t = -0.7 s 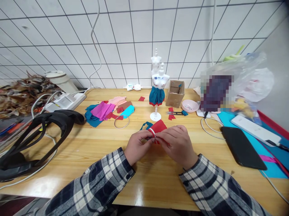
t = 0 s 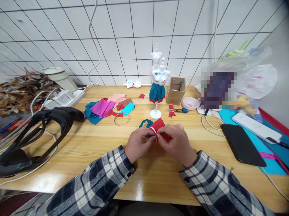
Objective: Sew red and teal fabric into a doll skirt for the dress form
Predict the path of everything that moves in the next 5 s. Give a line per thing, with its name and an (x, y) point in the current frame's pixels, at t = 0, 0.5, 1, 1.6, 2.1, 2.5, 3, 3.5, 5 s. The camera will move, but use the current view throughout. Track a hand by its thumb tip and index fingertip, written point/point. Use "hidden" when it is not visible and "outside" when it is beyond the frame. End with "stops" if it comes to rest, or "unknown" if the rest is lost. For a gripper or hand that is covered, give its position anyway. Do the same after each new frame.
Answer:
right hand: (159, 135)/(159, 136) (158, 134)/(156, 136) (157, 137)/(153, 135) (158, 135)/(157, 135) (158, 136)/(156, 135) (157, 136)/(156, 136) (157, 135)/(157, 135) (157, 136)/(157, 136) (158, 136)/(156, 134)

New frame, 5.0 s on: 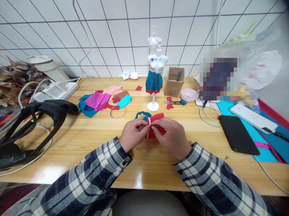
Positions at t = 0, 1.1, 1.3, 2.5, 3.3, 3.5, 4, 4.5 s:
red fabric strip: (155, 124) (155, 125) (155, 125) (156, 130) (156, 128) (156, 129) (155, 127) (159, 137)
white tape backing strip: (149, 125) (149, 123) (149, 123) (152, 124) (152, 125) (152, 125) (151, 125) (157, 125)
left hand: (150, 126)/(151, 128) (149, 128)/(150, 129) (149, 127)/(150, 129) (151, 129)/(153, 130) (152, 130)/(153, 133) (151, 130)/(152, 132) (151, 130)/(152, 132) (153, 136)/(153, 138)
right hand: (154, 128)/(152, 126) (153, 129)/(150, 127) (153, 129)/(151, 127) (156, 127)/(155, 128) (155, 129)/(156, 131) (155, 128)/(155, 130) (155, 129)/(155, 130) (162, 122)/(162, 123)

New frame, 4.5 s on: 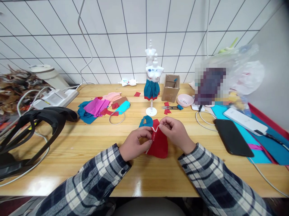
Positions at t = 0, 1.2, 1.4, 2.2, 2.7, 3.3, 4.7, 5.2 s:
red fabric strip: (158, 142) (134, 123) (133, 121) (139, 120) (169, 124) (157, 123) stops
teal fabric strip: (146, 122) (146, 122) (146, 122) (146, 122) (146, 122) (144, 138) (162, 133) (162, 133)
white tape backing strip: (155, 130) (177, 81) (172, 85) hidden hidden hidden hidden hidden
white tape backing strip: hidden hidden hidden hidden (187, 135) (180, 132) hidden hidden
left hand: (152, 141)/(152, 143) (138, 129)/(142, 128) (140, 128)/(143, 128) (145, 129)/(147, 128) (135, 122)/(138, 117) (140, 131)/(142, 129) (147, 135)/(150, 126) (145, 135)/(151, 135)
right hand: (160, 127)/(161, 128) (179, 82)/(180, 84) (177, 84)/(177, 85) (151, 129)/(148, 123) (182, 130)/(179, 117) (142, 159)/(135, 147) (180, 132)/(181, 129) (181, 132)/(178, 132)

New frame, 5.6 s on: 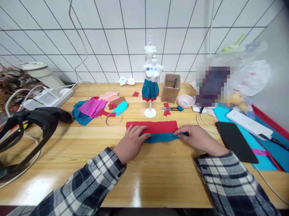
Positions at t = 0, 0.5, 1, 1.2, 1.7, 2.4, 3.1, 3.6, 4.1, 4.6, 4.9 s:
red fabric strip: (153, 127) (153, 127) (153, 127) (153, 127) (155, 127) (148, 139) (149, 149) (147, 134) (145, 139) (145, 146) (144, 141)
teal fabric strip: (160, 137) (157, 137) (157, 137) (157, 137) (159, 137) (147, 147) (150, 155) (146, 152) (146, 160) stops
white tape backing strip: hidden hidden hidden hidden hidden hidden hidden (156, 127) (156, 128) (154, 136) (153, 131)
left hand: (142, 139)/(151, 136) (142, 139)/(150, 135) (141, 138)/(150, 135) (141, 138)/(149, 135) (143, 138)/(148, 136) (148, 151)/(147, 118) (153, 150)/(154, 141) (152, 140)/(151, 137) (153, 143)/(153, 139) (154, 153)/(156, 143) (153, 146)/(154, 140)
right hand: (180, 135)/(173, 135) (162, 146)/(153, 138) (169, 141)/(158, 136) (173, 139)/(161, 135) (177, 131)/(170, 127) (161, 146)/(152, 143) (162, 139)/(166, 120) (167, 140)/(168, 128) (162, 136)/(164, 123) (158, 140)/(160, 126) (160, 143)/(162, 141)

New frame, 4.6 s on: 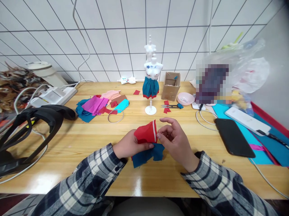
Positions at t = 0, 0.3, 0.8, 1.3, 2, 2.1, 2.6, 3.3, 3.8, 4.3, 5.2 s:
red fabric strip: (145, 134) (143, 131) stops
white tape backing strip: (154, 131) (153, 127) (149, 129) (149, 130) (148, 127) (148, 127) (148, 127) (149, 126) (149, 126) stops
left hand: (154, 147)/(156, 138) (153, 141)/(155, 136) (153, 141)/(154, 135) (155, 141)/(152, 140) (152, 136)/(150, 138) (152, 136)/(150, 138) (150, 135)/(148, 137) (148, 135)/(148, 135) (150, 136)/(147, 137) (150, 135)/(147, 137) (152, 137)/(151, 137)
right hand: (158, 135)/(160, 122) (160, 138)/(162, 135) (156, 139)/(153, 138) (156, 137)/(154, 137) (155, 137)/(151, 135) (155, 137)/(151, 134) (154, 138)/(150, 135) (155, 137)/(150, 133) (155, 137)/(150, 135) (155, 137)/(150, 134) (156, 136)/(153, 135)

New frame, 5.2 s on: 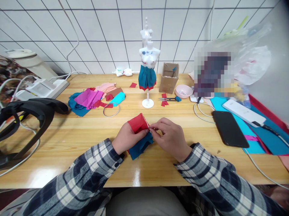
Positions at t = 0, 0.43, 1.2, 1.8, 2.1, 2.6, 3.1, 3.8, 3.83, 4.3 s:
red fabric strip: (138, 124) (137, 123) (139, 126) (141, 130) (140, 131) (137, 135) (136, 136) (134, 138) (134, 138) (144, 139)
teal fabric strip: (140, 146) (140, 146) (140, 147) (144, 149) (142, 150) (140, 153) (139, 153) (142, 150) (142, 150) (151, 150)
white tape backing strip: (146, 121) (145, 120) (148, 123) (155, 127) (155, 122) (162, 117) (168, 107) (173, 73) (173, 72) hidden
left hand: (148, 130)/(148, 130) (148, 128)/(146, 129) (148, 132)/(149, 132) (152, 138)/(153, 136) (145, 125)/(144, 136) (142, 128)/(146, 131) (141, 126)/(146, 129) (136, 118)/(138, 113) (136, 119)/(138, 116) (138, 145)/(139, 138)
right hand: (152, 129)/(150, 128) (152, 129)/(150, 126) (153, 132)/(152, 132) (157, 128)/(158, 129) (162, 122)/(163, 123) (168, 114)/(168, 115) (176, 105)/(177, 107) (176, 73)/(176, 73) (177, 73)/(176, 73) (179, 83)/(174, 73)

